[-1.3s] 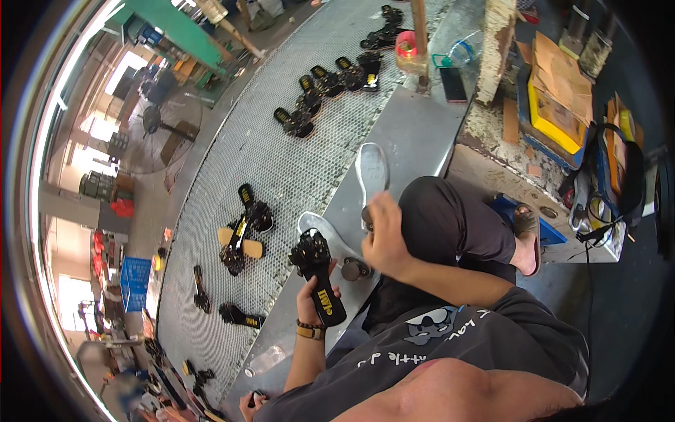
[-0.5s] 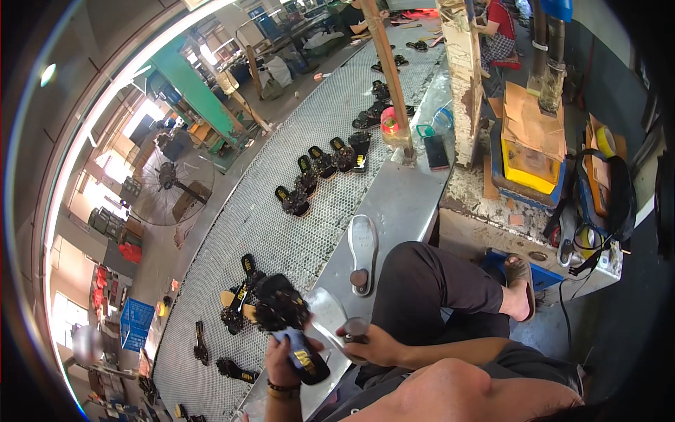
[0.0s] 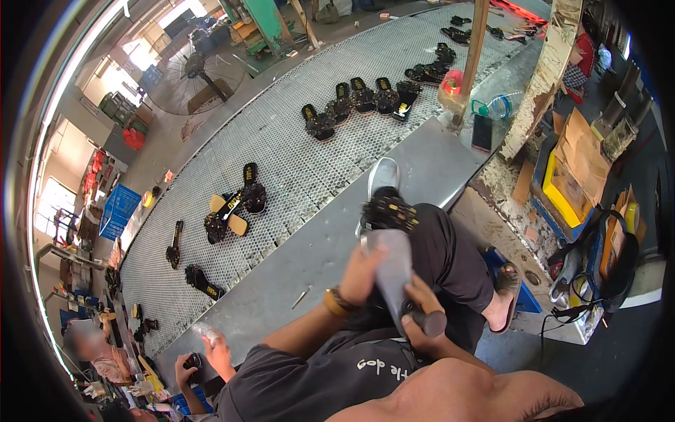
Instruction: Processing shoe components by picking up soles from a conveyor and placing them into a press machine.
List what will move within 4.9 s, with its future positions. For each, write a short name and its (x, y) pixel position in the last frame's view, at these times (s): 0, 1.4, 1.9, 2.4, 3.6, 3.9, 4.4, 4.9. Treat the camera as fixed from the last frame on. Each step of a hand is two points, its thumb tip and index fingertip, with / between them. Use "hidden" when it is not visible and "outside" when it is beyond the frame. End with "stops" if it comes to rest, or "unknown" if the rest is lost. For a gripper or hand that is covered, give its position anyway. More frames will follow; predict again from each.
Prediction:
silver metal shoe last with knob: (395, 274) (596, 160) (601, 173) (515, 182) (583, 183) (584, 163) stops
black sandal with ruffled strap: (389, 219) (578, 123) (595, 139) (517, 153) (219, 276) stops
black sandal with ruffled strap: (340, 103) (340, 103) (308, 110) (383, 281) (592, 162) (591, 143) (597, 140) (595, 139)
black sandal with ruffled strap: (362, 95) (362, 95) (362, 95) (362, 95) (362, 95) (362, 95) (340, 110) (321, 170)
left hand: (378, 247)/(395, 241) (346, 131)/(323, 112) (293, 122)/(266, 104) (357, 289)/(396, 284) (402, 323)/(439, 311) (353, 148)/(354, 136) (338, 126)/(313, 125) (290, 157)/(290, 139)
right hand: (406, 317)/(408, 287) (591, 175)/(610, 188) (602, 171)/(609, 175) (520, 191)/(517, 186) (568, 188)/(586, 207) (571, 170)/(593, 188) (577, 165)/(596, 183) (588, 162)/(601, 174)

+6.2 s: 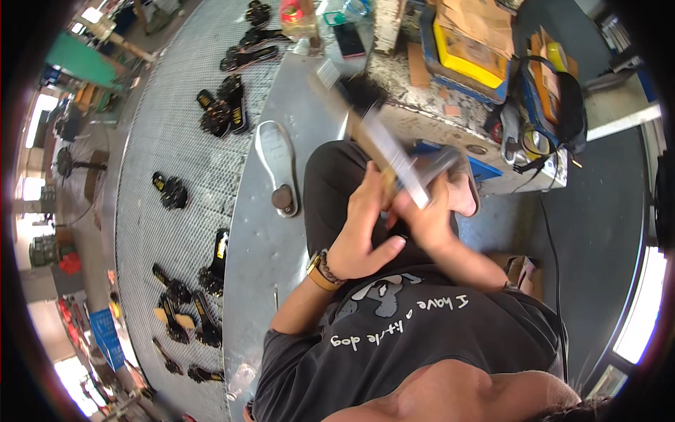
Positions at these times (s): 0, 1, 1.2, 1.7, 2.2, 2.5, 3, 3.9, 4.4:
silver metal shoe last with knob: (392, 158) (487, 10) (502, 23) (484, 21) (280, 302) (295, 261) (488, 42) (490, 19) (474, 10)
black sandal with ruffled strap: (361, 103) outside outside outside (187, 301) stops
black sandal with ruffled strap: (213, 113) (206, 114) (185, 169) (344, 251) (224, 294) (252, 243) (487, 20) outside outside
black sandal with ruffled strap: (170, 190) (170, 190) (170, 190) (170, 190) (170, 190) (170, 190) (170, 190) (159, 229) (336, 249)
left hand: (400, 236)/(387, 179) (203, 132)/(193, 138) (149, 167)/(145, 163) (334, 282)/(362, 252) (238, 295)/(247, 271) (282, 250)/(283, 228) (223, 193)/(221, 179) (145, 243)/(138, 247) (299, 259)/(331, 208)
right hand: (398, 194)/(410, 165) (480, 24)/(505, 25) (501, 18)/(520, 30) (490, 22)/(499, 23) (320, 293)/(307, 287) (310, 266)/(309, 244) (478, 61)/(507, 66) (487, 32)/(506, 37) (481, 10)/(498, 15)

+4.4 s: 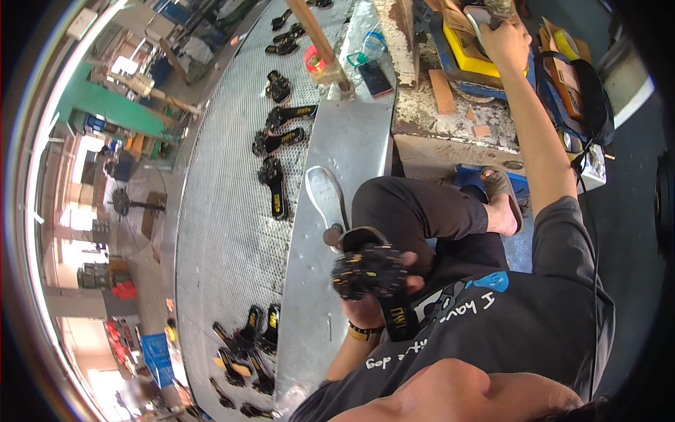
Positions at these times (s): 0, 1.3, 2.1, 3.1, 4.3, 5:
silver metal shoe last with knob: (327, 203) (327, 203) (344, 253) (394, 243) (505, 22) hidden
silver metal shoe last with knob: (480, 23) (337, 147) (339, 141) stops
black sandal with ruffled strap: (471, 7) (224, 271) stops
black sandal with ruffled strap: (377, 280) (322, 261) (324, 312) (355, 219) (465, 8) hidden
black sandal with ruffled strap: (274, 186) (274, 186) (274, 186) (274, 186) (266, 228) (295, 225)
left hand: (342, 288)/(372, 243) (320, 260)/(326, 236) (308, 306)/(336, 273) (389, 236)/(388, 212) (279, 237)/(265, 238) (318, 224)/(312, 219)
right hand: (485, 23)/(502, 23) (383, 165)/(382, 148) (380, 286)/(367, 264) (417, 283)/(424, 240) (503, 33)/(523, 27) (526, 7)/(544, 11)

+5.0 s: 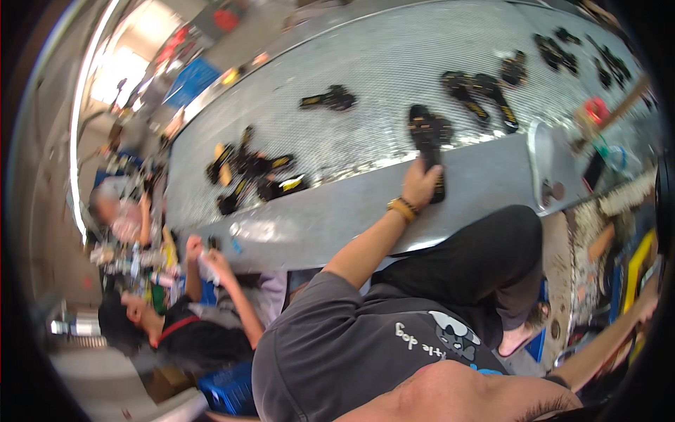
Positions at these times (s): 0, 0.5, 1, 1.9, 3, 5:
silver metal shoe last with knob: hidden hidden (590, 235) (509, 260) (627, 242) hidden
black sandal with ruffled strap: hidden hidden (576, 241) (246, 144) stops
black sandal with ruffled strap: (428, 146) (427, 144) (487, 237) (559, 233) (646, 232) hidden
black sandal with ruffled strap: (464, 95) (464, 95) (464, 95) (464, 95) (410, 101) (367, 209)
left hand: (438, 167)/(435, 157) (433, 166)/(425, 155) (470, 250)/(478, 246) (518, 285)/(530, 254) (437, 100)/(421, 70) (371, 211)/(373, 205)
right hand: (647, 265)/(647, 281) (632, 222)/(635, 240) (589, 247)/(590, 244) (486, 293)/(519, 279) (618, 242)/(624, 266) unknown

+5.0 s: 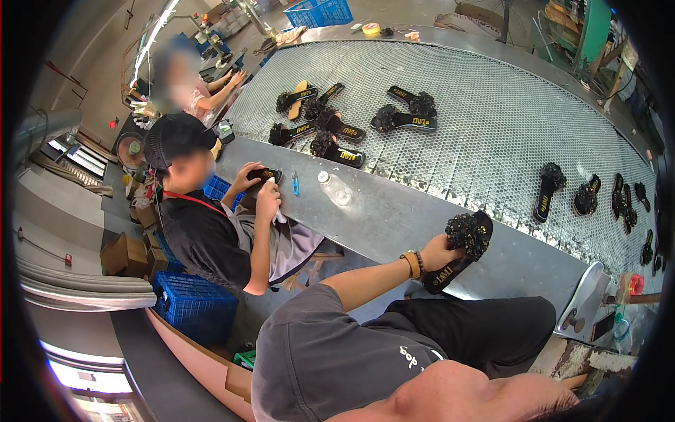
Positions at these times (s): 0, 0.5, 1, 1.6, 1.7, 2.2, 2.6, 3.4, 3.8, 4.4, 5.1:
silver metal shoe last with knob: hidden hidden hidden hidden hidden (518, 301) (555, 359) hidden hidden hidden (504, 248)
black sandal with ruffled strap: (462, 248) (465, 251) (471, 252) (486, 267) (512, 290) (483, 225) (582, 327) hidden hidden hidden (580, 249)
black sandal with ruffled strap: (548, 189) (548, 189) (548, 189) (548, 189) (548, 189) (548, 189) (548, 189) (496, 149) (494, 144) (503, 217) (468, 153)
left hand: (465, 252)/(467, 248) (468, 253)/(473, 250) (474, 257)/(479, 250) (476, 253)/(492, 274) (499, 276)/(511, 295) (475, 235)/(490, 242) (538, 355)/(553, 342) (508, 183)/(498, 159) (495, 178)/(487, 157) (522, 254)/(529, 253) (483, 169)/(484, 175)

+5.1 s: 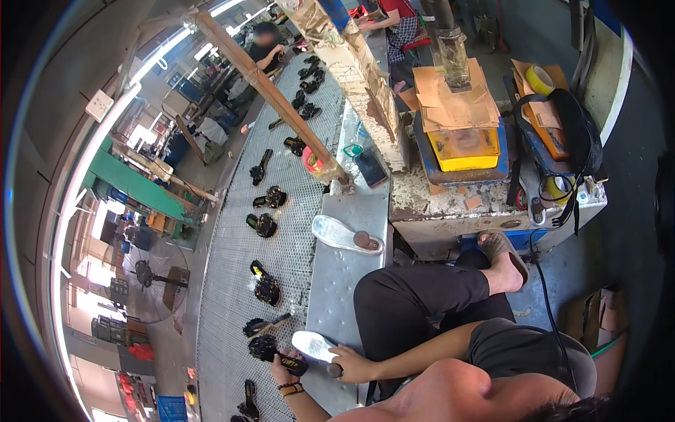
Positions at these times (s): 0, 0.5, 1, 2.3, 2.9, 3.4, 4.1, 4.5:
silver metal shoe last with knob: (346, 235) (337, 232) (347, 334) (446, 104) (446, 99) (337, 286) (398, 230) (448, 109)
black sandal with ruffled strap: (274, 353) (296, 357) (312, 306) (435, 79) (433, 78) (328, 241) (283, 323) (283, 323)
black sandal with ruffled strap: (264, 285) (264, 285) (264, 285) (255, 298) (363, 306) (363, 311) (357, 193) (433, 88)
left hand: (274, 356)/(281, 351) (292, 364)/(300, 347) (327, 323)/(345, 303) (265, 304)/(235, 307) (340, 310)/(381, 283) (356, 309)/(371, 295) (422, 328)/(414, 288) (348, 307)/(346, 294)
right hand: (341, 376)/(331, 362) (373, 245)/(373, 224) (404, 335)/(403, 332) (451, 125)/(476, 107) (459, 92)/(467, 81) (389, 291)/(384, 286) (420, 255)/(431, 228) (449, 135)/(482, 121)

